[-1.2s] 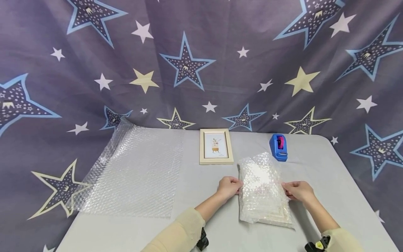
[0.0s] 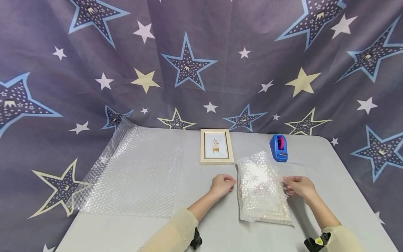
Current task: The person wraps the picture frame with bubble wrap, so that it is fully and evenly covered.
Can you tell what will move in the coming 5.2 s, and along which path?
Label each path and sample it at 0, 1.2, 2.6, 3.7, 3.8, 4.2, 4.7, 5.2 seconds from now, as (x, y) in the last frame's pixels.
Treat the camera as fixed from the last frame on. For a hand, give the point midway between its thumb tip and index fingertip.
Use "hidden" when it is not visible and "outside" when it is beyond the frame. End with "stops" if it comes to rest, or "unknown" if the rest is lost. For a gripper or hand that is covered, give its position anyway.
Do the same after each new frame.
clear bubble wrap sheet: (135, 172) (135, 172) (136, 170) (145, 171) (148, 170) (149, 167) (145, 160) (150, 162)
left hand: (231, 181) (132, 155) (93, 171) (102, 166) (104, 165) (108, 154) (104, 145) (111, 145)
right hand: (280, 179) (207, 166) (177, 172) (179, 185) (180, 186) (181, 186) (172, 181) (175, 180)

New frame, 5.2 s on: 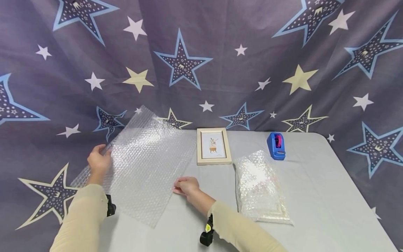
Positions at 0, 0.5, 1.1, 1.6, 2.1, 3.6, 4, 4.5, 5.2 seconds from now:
wooden picture frame with deer picture: (213, 146) (213, 146) (213, 147) (213, 146) (215, 143) (200, 143) (192, 147) (176, 151) (154, 159)
left hand: (103, 147) (123, 142) (187, 144) (193, 152) (195, 149) (180, 150) (171, 154) (155, 158) (133, 169)
right hand: (172, 182) (195, 165) (224, 143) (221, 145) (227, 145) (211, 146) (203, 150) (189, 155) (167, 161)

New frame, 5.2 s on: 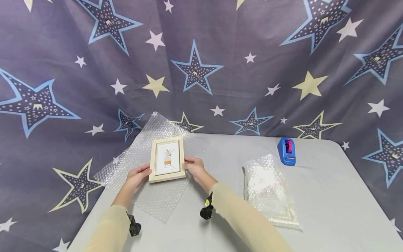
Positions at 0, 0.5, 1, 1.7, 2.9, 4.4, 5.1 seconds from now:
clear bubble wrap sheet: (158, 165) (160, 165) (173, 164) (199, 165) stops
wooden picture frame with deer picture: (167, 159) (170, 161) (182, 163) (209, 165) (200, 160) (200, 167) (200, 166)
left hand: (148, 167) (150, 168) (163, 168) (189, 170) (179, 166) (180, 173) (180, 172)
right hand: (179, 161) (181, 163) (195, 166) (221, 169) (212, 164) (213, 171) (213, 171)

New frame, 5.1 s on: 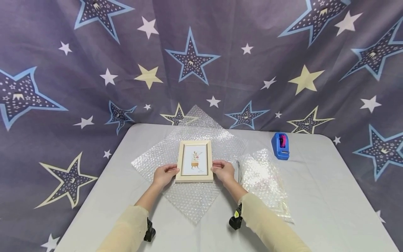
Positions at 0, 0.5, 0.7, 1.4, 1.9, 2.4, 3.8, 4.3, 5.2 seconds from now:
left hand: (174, 167) (174, 168) (174, 167) (174, 167) (174, 165) (173, 164) (175, 168) (176, 168) (175, 159)
right hand: (208, 165) (208, 165) (208, 165) (208, 165) (208, 164) (210, 179) (207, 187) (208, 183) (209, 169)

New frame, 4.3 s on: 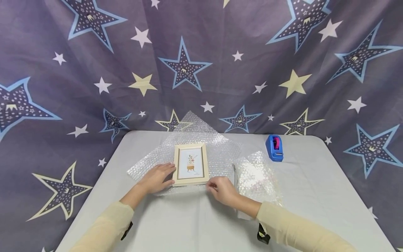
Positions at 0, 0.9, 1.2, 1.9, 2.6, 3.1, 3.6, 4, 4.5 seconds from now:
left hand: (172, 174) (171, 164) (174, 164) (175, 175) stops
right hand: (204, 187) (204, 173) (204, 170) (203, 170) (199, 170) (197, 173) stops

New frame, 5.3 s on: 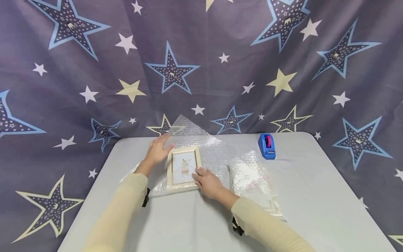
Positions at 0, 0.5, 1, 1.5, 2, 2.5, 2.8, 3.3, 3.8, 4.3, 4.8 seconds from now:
left hand: (168, 138) (166, 134) (173, 139) (179, 135) (179, 142) (180, 167) (180, 171) (180, 176) (180, 177) (176, 178) (174, 179)

